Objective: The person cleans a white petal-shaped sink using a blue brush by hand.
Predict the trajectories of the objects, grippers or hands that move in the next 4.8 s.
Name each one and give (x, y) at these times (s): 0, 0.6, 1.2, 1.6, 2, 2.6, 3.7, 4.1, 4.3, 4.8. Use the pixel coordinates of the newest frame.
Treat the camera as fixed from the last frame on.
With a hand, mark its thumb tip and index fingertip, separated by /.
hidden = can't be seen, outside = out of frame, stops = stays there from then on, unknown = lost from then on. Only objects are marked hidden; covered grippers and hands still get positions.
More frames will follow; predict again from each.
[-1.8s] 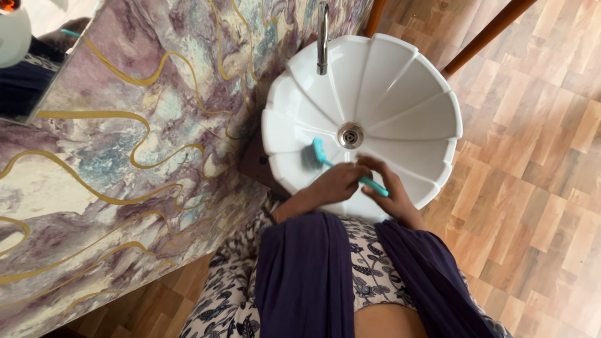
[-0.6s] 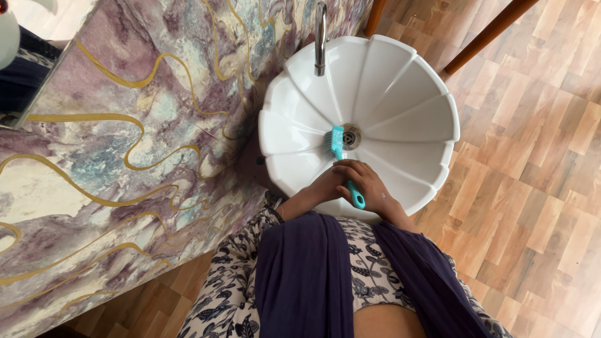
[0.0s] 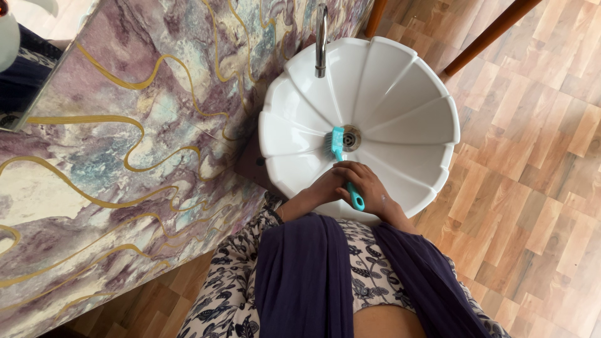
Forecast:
turquoise scrub brush: (345, 169) (344, 168) (344, 169) (344, 171) (358, 185) (356, 173) (335, 176) (336, 172) (331, 173) (338, 160)
left hand: (350, 187)/(349, 184) (351, 188)/(350, 183) (351, 188)/(349, 184) (352, 189)/(351, 185) (361, 197)/(365, 192) (357, 187)/(359, 175) (343, 184)/(344, 177) (338, 185)/(339, 182) (338, 187)/(336, 185) (353, 176)/(352, 167)
right hand: (336, 190)/(335, 170) (336, 190)/(335, 170) (336, 191)/(335, 170) (335, 193)/(334, 171) (350, 223)/(339, 197) (344, 195)/(335, 171) (329, 211)/(325, 167) (320, 208)/(321, 167) (326, 207)/(317, 169) (331, 187)/(331, 155)

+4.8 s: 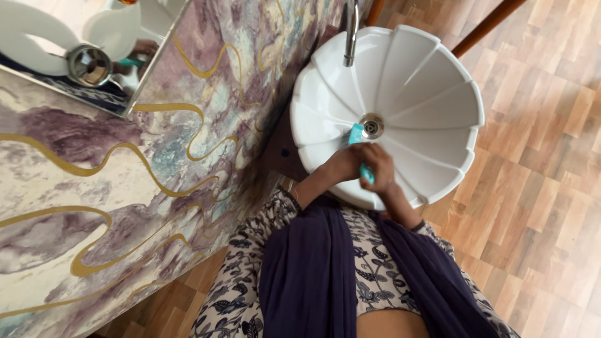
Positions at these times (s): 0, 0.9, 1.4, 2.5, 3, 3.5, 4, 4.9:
turquoise scrub brush: (360, 153) (366, 162) (377, 165) (379, 178) (378, 176) (370, 174) (402, 95) (358, 100)
left hand: (372, 169)/(371, 160) (356, 185)/(359, 175) (373, 177)/(374, 169) (385, 185)/(382, 177) (395, 185)/(392, 176) (378, 181)/(390, 163) (332, 116)/(329, 96) (335, 101)/(324, 83)
right hand: (357, 179)/(354, 148) (343, 186)/(347, 158) (366, 183)/(363, 159) (389, 207)/(381, 182) (387, 201)/(383, 175) (385, 199)/(388, 183) (397, 133)/(409, 111) (364, 136)/(372, 116)

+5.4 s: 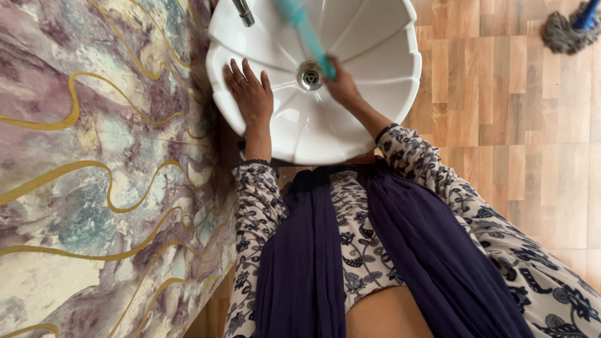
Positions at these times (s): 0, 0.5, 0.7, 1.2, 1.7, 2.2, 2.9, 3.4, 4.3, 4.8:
turquoise scrub brush: (309, 38) (288, 50) (289, 48) (276, 57) (279, 49) (281, 45) (278, 70) (286, 52) (308, 55) (300, 44)
left hand: (264, 72)/(242, 59) (264, 73)/(244, 60) (264, 72)/(243, 58) (257, 65)/(230, 53) (256, 65)/(229, 52) (254, 62)/(227, 51) (256, 64)/(229, 52) (256, 66)/(231, 54) (258, 65)/(234, 53) (263, 68)/(238, 56)
right hand: (321, 78)/(324, 53) (313, 88)/(312, 63) (313, 87)/(313, 62) (308, 88)/(302, 69) (311, 82)/(306, 63) (311, 79)/(306, 63) (319, 87)/(316, 66) (312, 78)/(309, 57) (336, 80)/(330, 63) (324, 70)/(333, 61)

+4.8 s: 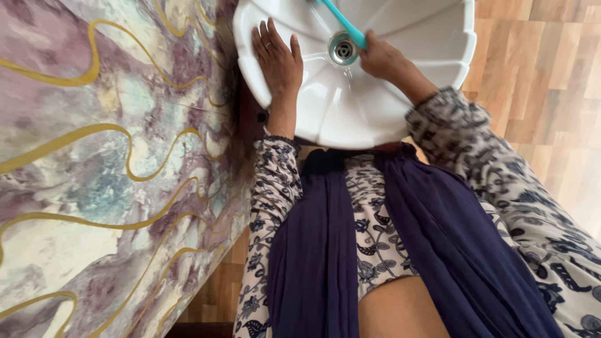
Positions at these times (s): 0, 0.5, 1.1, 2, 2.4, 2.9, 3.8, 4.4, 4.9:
turquoise scrub brush: (336, 13) (329, 10) outside (328, 61) (356, 76) (416, 102) (392, 90) (363, 88) (352, 71)
left hand: (294, 37)/(269, 21) (292, 38)/(268, 21) (289, 41)/(267, 24) (310, 59)/(300, 31) (361, 97)/(364, 75) (425, 122)/(428, 104) (383, 119)/(386, 104) (364, 115)/(370, 98) (356, 105)/(361, 90)
right hand: (359, 46)/(371, 36) (355, 50)/(366, 35) (399, 15)/outside (370, 77)/(374, 77) (386, 91)/(380, 72) (432, 135)/(431, 117) (406, 111)/(387, 95) (367, 124)/(354, 95) (359, 100)/(350, 70)

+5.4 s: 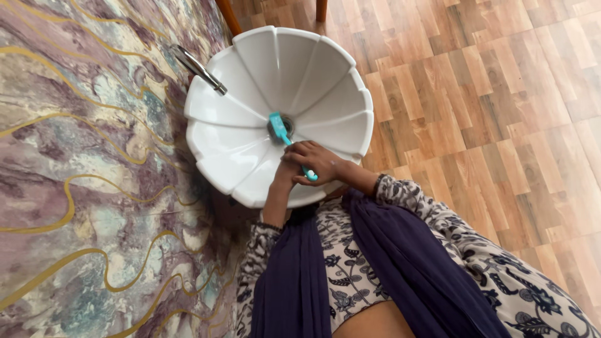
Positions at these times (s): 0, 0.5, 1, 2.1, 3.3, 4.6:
turquoise scrub brush: (291, 147) (294, 146) (291, 146) (295, 155) (289, 160) (287, 155)
left hand: (311, 169)/(309, 157) (311, 172)/(310, 159) (313, 172)/(312, 160) (315, 166)/(313, 158) (303, 184)/(304, 170) (294, 175)/(293, 164)
right hand: (295, 180)/(283, 158) (295, 182)/(285, 157) (292, 183)/(282, 157) (308, 165)/(291, 149) (283, 180)/(269, 164) (271, 178)/(268, 168)

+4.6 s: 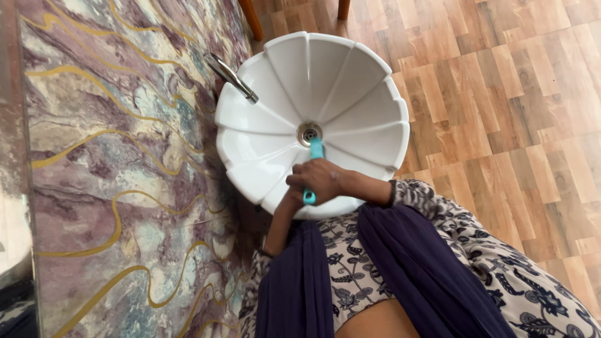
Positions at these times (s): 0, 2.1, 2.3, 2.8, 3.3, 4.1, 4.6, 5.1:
turquoise scrub brush: (313, 171) (310, 171) (310, 173) (311, 173) (300, 163) (307, 156) (314, 176) (307, 176)
left hand: (318, 190)/(317, 178) (326, 189)/(326, 189) (326, 190)/(326, 191) (329, 189)/(326, 189) (316, 177)/(314, 172) (313, 172)/(312, 162) (316, 195)/(315, 185) (318, 193)/(321, 177)
right hand: (300, 196)/(296, 186) outside outside (489, 298)/(462, 327) (294, 191)/(284, 184) (299, 178)/(291, 169) (307, 193)/(297, 180) (310, 193)/(289, 180)

